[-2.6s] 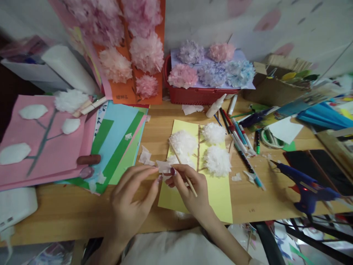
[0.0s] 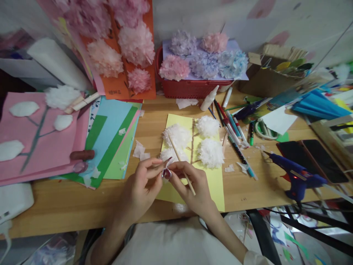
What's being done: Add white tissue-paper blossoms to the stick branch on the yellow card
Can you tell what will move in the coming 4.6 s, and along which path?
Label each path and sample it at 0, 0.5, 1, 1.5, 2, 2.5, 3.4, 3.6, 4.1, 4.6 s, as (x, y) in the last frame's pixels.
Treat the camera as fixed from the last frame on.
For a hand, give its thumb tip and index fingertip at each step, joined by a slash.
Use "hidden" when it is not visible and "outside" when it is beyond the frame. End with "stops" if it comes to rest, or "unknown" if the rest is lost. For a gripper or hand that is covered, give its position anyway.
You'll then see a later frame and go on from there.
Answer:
thin wooden stick: (181, 164) (180, 164) (182, 163) (182, 163) (179, 164) (180, 160) (176, 159) (163, 154) (170, 160) (153, 164)
white tissue square: (167, 166) (166, 169) (164, 170) (162, 168) (161, 168) (162, 165) (161, 159) (146, 158) stops
white tissue square: hidden hidden hidden (155, 163) (158, 168) (157, 163) (136, 164) (133, 166) (131, 182) hidden
left hand: (160, 175)/(160, 162) (158, 172)/(158, 162) (157, 171)/(156, 159) (146, 167)/(144, 157) (159, 172)/(157, 161) (151, 163)/(152, 161) (130, 165)/(131, 164) (125, 165)/(127, 161) (123, 179)/(128, 180) (131, 178)/(138, 172)
right hand: (169, 174)/(168, 171) (170, 173)/(167, 171) (172, 173)/(169, 169) (172, 169)/(170, 170) (169, 172)/(165, 173) (169, 168)/(168, 172) (163, 167)/(162, 170) (154, 164)/(152, 162) (158, 165)/(158, 171) (165, 187)/(155, 179)

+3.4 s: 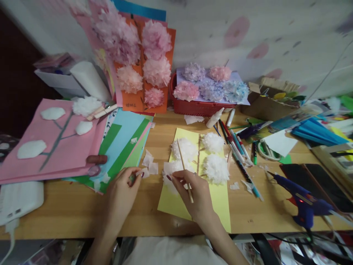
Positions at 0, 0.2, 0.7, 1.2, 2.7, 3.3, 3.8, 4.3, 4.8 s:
thin wooden stick: (185, 171) (173, 165) (180, 171) (166, 173) hidden hidden (216, 175) (218, 174) (189, 174)
white tissue square: (168, 170) (154, 168) stops
white tissue square: (145, 173) (143, 174) (140, 190) hidden (140, 183) stops
small stack of white tissue squares: (192, 119) (192, 119) (192, 119) (192, 119) (200, 118) (184, 124) (172, 125) (169, 123) (165, 183)
left hand: (140, 173)/(140, 172) (136, 172)/(138, 168) (133, 186)/(137, 187) (141, 186)/(147, 181) (194, 123)/(199, 123) (180, 124)/(182, 123) (171, 125)/(170, 124) (172, 124)/(165, 124) (162, 185)/(152, 173)
right hand: (172, 177)/(171, 180) (164, 174)/(162, 172) (170, 174)/(168, 181) (176, 196)/(168, 187) unknown

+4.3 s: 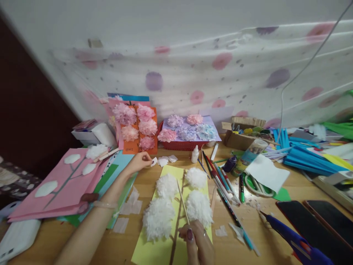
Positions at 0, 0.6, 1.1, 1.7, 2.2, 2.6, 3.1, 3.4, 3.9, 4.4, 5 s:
thin wooden stick: (185, 209) (151, 207) (143, 200) (140, 197) (132, 214) (124, 232) (126, 239) (129, 244) (130, 247) (131, 247) (132, 253)
small stack of white tissue squares: (154, 161) (132, 217) (124, 212) (124, 207) (121, 206) (123, 205) (125, 211) (126, 215) stops
left hand: (155, 162)/(150, 162) (128, 219)/(125, 207) (119, 221)/(119, 210) (120, 210)/(122, 200) (119, 208)/(119, 209) (116, 213)/(117, 211) (118, 219)/(117, 220) (119, 221)/(117, 224) (119, 220)/(125, 215) (120, 210)/(121, 206) (113, 207)/(115, 201)
right hand: (190, 231)/(179, 236) (138, 218)/(150, 220) (127, 212)/(136, 215) (146, 205)/(138, 210) (147, 230)/(155, 234) (123, 206)/(128, 214) (123, 210)/(129, 219) (126, 217)/(131, 225) (127, 217)/(132, 223) (127, 219)/(133, 224) (127, 220)/(136, 225)

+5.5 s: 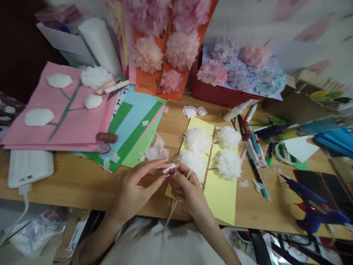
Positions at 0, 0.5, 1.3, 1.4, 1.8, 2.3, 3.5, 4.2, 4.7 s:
small stack of white tissue squares: (169, 169) (167, 172) (165, 171) (166, 173) (166, 178) (165, 177) (163, 175) stops
left hand: (162, 174)/(167, 160) (161, 174)/(159, 153) (159, 172)/(154, 152) (160, 173)/(156, 152) (163, 179)/(162, 154) (162, 177)/(161, 154) (158, 176)/(161, 171) (151, 175)/(161, 174) (153, 175)/(162, 174)
right hand: (170, 170)/(169, 174) (170, 170)/(169, 174) (170, 171)/(170, 176) (170, 171)/(170, 176) (168, 175)/(169, 180) (168, 176)/(168, 179) (166, 176)/(163, 179) (164, 176)/(159, 180) (163, 176)/(158, 178)

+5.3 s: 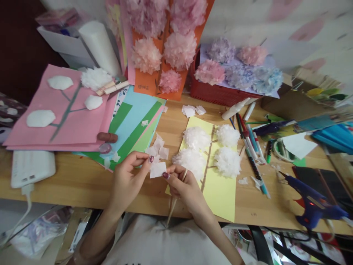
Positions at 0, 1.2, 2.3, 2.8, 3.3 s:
small stack of white tissue squares: (158, 170) (169, 169) (170, 171) (169, 172) (161, 171)
left hand: (153, 160)/(150, 161) (162, 172)/(170, 167) (161, 174)/(172, 169) (161, 173)/(171, 169) (157, 162)/(155, 162)
right hand: (165, 172)/(166, 176) (173, 169)/(169, 173) (173, 170)/(169, 174) (171, 173)/(168, 176) (169, 174)/(171, 177)

